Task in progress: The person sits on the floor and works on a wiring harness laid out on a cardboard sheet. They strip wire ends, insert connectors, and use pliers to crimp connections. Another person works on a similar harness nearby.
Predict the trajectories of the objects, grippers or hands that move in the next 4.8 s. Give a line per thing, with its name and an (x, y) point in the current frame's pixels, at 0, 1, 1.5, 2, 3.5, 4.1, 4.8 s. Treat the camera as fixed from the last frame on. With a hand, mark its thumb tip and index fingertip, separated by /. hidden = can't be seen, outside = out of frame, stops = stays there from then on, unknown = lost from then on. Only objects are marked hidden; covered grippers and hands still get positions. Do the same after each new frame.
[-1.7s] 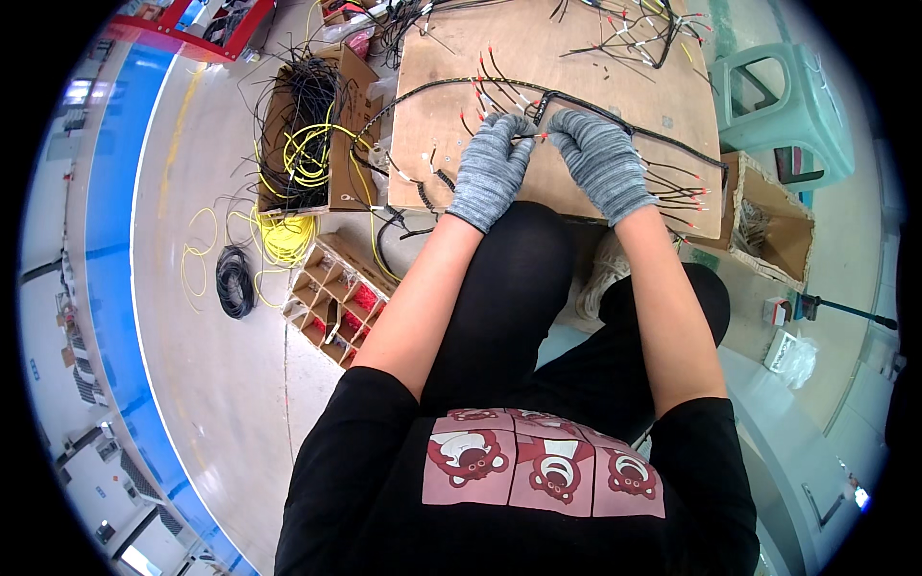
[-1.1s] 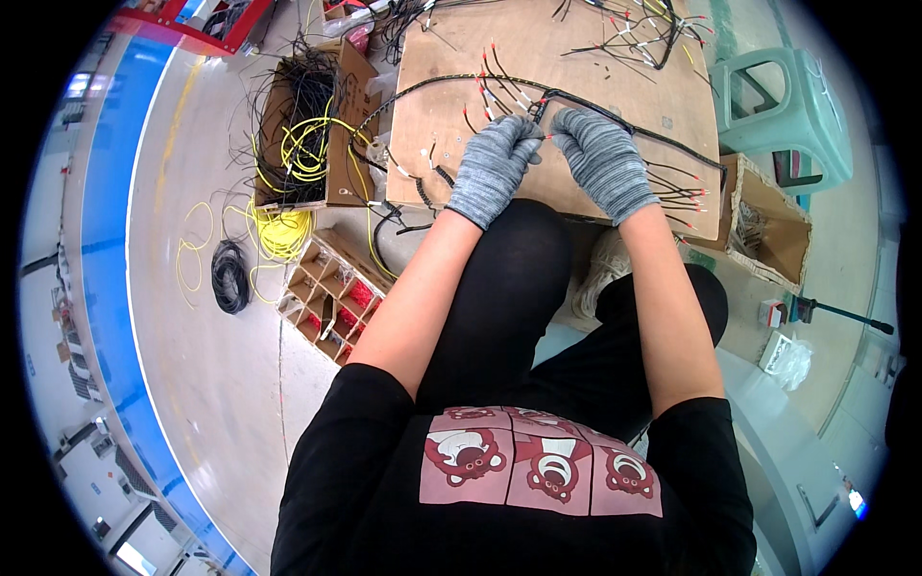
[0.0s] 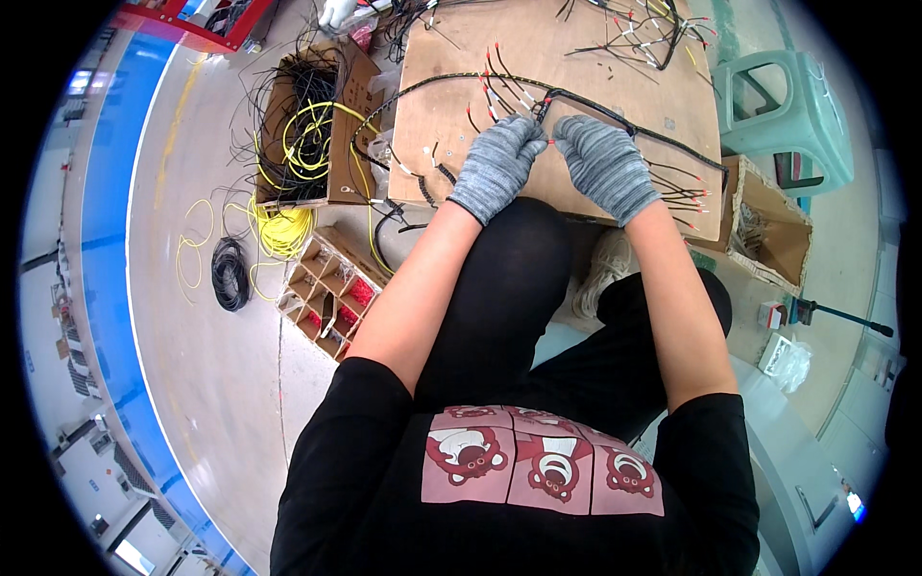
small red wire connector: (552, 141) (489, 105) hidden hidden hidden hidden hidden
left hand: (540, 142)/(535, 133) (488, 111)/(494, 107) (468, 134)/(469, 107) (498, 155)/(504, 136) stops
right hand: (565, 143)/(566, 136) (586, 126)/(585, 122) (733, 206)/(732, 200) (605, 398)/(604, 400) (598, 391)/(601, 395) (582, 388)/(587, 388) (602, 395)/(604, 396)

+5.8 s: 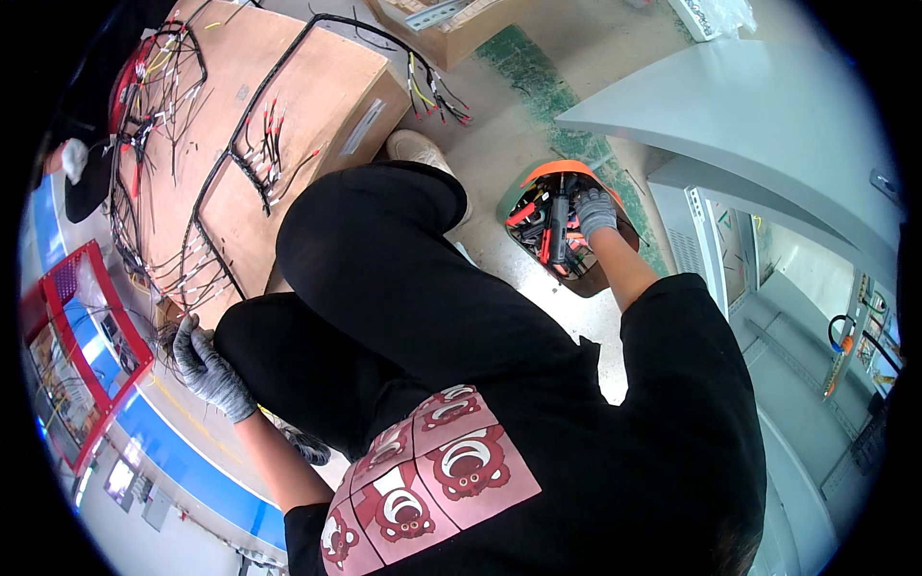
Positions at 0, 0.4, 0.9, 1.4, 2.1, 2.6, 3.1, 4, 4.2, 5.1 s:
red and blue crimping pliers: hidden (581, 253) (603, 250) (609, 216) (325, 349) (273, 227) (272, 226) (416, 154) (414, 159) (380, 177)
left hand: (196, 331)/(189, 319) (195, 334)/(188, 321) (195, 323)/(187, 309) (194, 327)/(186, 314) (291, 374)/(264, 301) (269, 272)/(255, 206) (253, 244)/(227, 215) (302, 190)/(293, 166) (338, 176)/(326, 143) (318, 172)/(319, 164)
right hand: (585, 210)/(580, 196) (595, 242)/(596, 223) (610, 258)/(620, 247) (618, 251)/(622, 229) (353, 448)/(293, 285) (300, 354)/(249, 220) (283, 342)/(235, 191) (399, 201)/(409, 155) (399, 205)/(409, 154) (381, 225)/(377, 188)

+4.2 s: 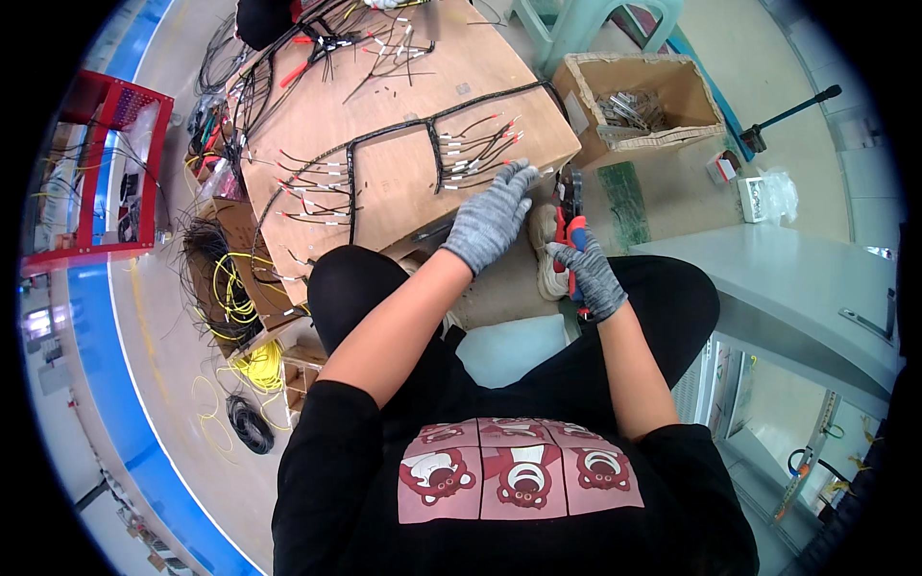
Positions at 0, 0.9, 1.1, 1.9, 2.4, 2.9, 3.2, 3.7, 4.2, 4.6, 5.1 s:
red and blue crimping pliers: (571, 223) (541, 221) (540, 220) (541, 222) (534, 216) (545, 217) (531, 219) (532, 220) (532, 220) (528, 214) (558, 204)
left hand: (526, 201)/(530, 173) (511, 189)/(507, 184) (513, 190)/(507, 182) (510, 191)/(502, 187) (511, 191)/(504, 183) (501, 183)/(502, 178) (498, 186)/(499, 182) (507, 190)/(505, 182) (509, 191)/(502, 183) (505, 188)/(501, 182) (489, 167)/(486, 157)
right hand: (548, 248)/(562, 218) (525, 255)/(527, 228) (524, 257)/(527, 227) (527, 253)/(539, 228) (528, 256)/(536, 222) (532, 254)/(527, 218) (520, 260)/(520, 224) (523, 263)/(537, 221) (528, 257)/(541, 215) (515, 246)/(532, 219) (538, 236)/(537, 209)

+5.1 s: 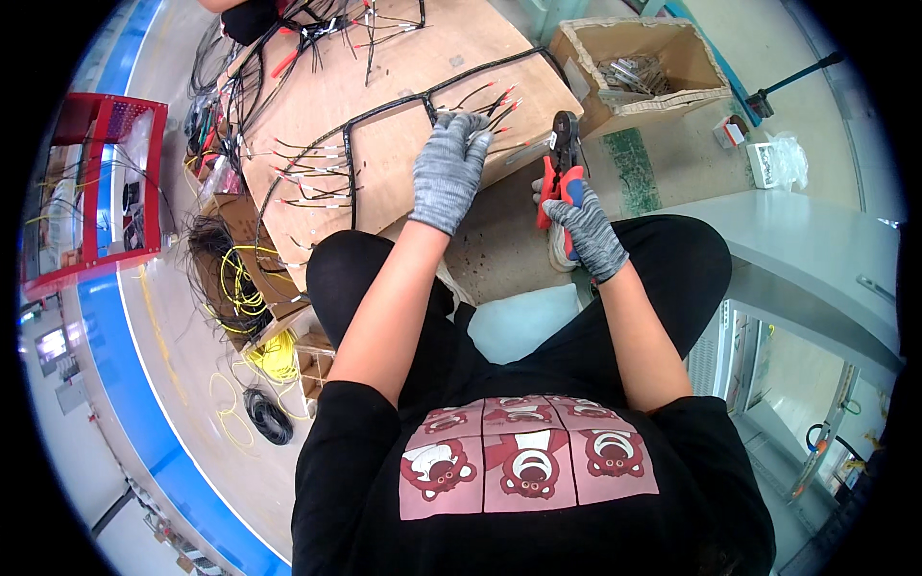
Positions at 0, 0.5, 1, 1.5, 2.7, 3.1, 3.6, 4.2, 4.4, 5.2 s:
red and blue crimping pliers: (563, 170) (540, 177) (538, 177) (535, 177) (526, 178) (534, 173) (586, 167) (559, 173) (558, 170) (552, 175)
left hand: (489, 135)/(485, 125) (507, 140)/(506, 135) (513, 144)/(506, 136) (515, 146)/(503, 138) (501, 150)/(497, 146) (495, 146)/(493, 139) (475, 124)/(480, 119) (514, 125)/(500, 112) (515, 129)/(506, 120) (523, 142)/(516, 138)
right hand: (545, 204)/(543, 176) (526, 215)/(524, 184) (525, 217)/(539, 177) (529, 220)/(539, 177) (530, 214)/(534, 174) (527, 205)/(532, 177) (571, 188)/(565, 155) (541, 201)/(544, 172) (541, 202)/(542, 173) (537, 211)/(549, 179)

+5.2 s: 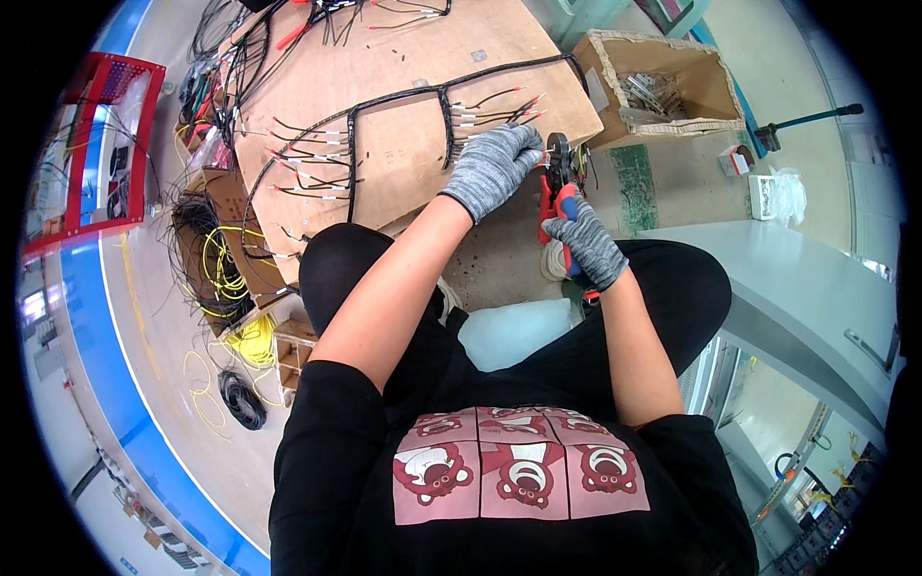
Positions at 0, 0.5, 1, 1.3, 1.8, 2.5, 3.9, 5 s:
left hand: (540, 154)/(531, 148) (539, 155)/(530, 147) (539, 153)/(530, 146) (530, 133)/(525, 128) (532, 112)/(522, 102) (530, 147)/(527, 139) (531, 158)/(525, 152) (527, 155)/(521, 148)
right hand: (542, 224)/(556, 191) (545, 227)/(559, 189) (540, 210)/(557, 188) (548, 213)/(557, 189) (557, 213)/(557, 181) (548, 223)/(570, 181) stops

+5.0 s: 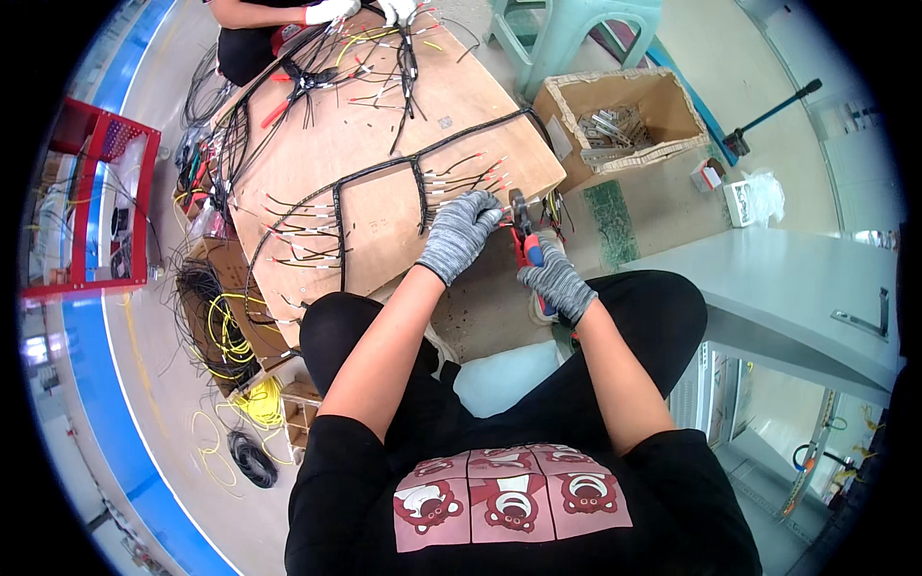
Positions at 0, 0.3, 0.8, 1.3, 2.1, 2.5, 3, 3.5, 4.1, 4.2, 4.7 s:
red and blue crimping pliers: (524, 238) (525, 238) (523, 237) (523, 232) (520, 228) (545, 227) (554, 228) (550, 227) (515, 239) stops
left hand: (498, 212)/(492, 205) (493, 211)/(490, 205) (500, 213)/(492, 206) (498, 210)/(492, 207) (496, 205)/(491, 201) (494, 206)/(491, 199) (478, 188)/(476, 184) (496, 189)/(490, 177) (482, 192)/(484, 186) (485, 196)/(485, 191) (496, 203)/(491, 196)
right hand: (522, 273)/(528, 241) (520, 275)/(529, 237) (520, 275)/(525, 240) (521, 268)/(530, 235) (512, 260)/(520, 236) (531, 262)/(537, 235) (543, 251)/(541, 221) (535, 255)/(534, 226) (505, 275)/(501, 244) (506, 271)/(504, 242) (512, 268)/(517, 237)

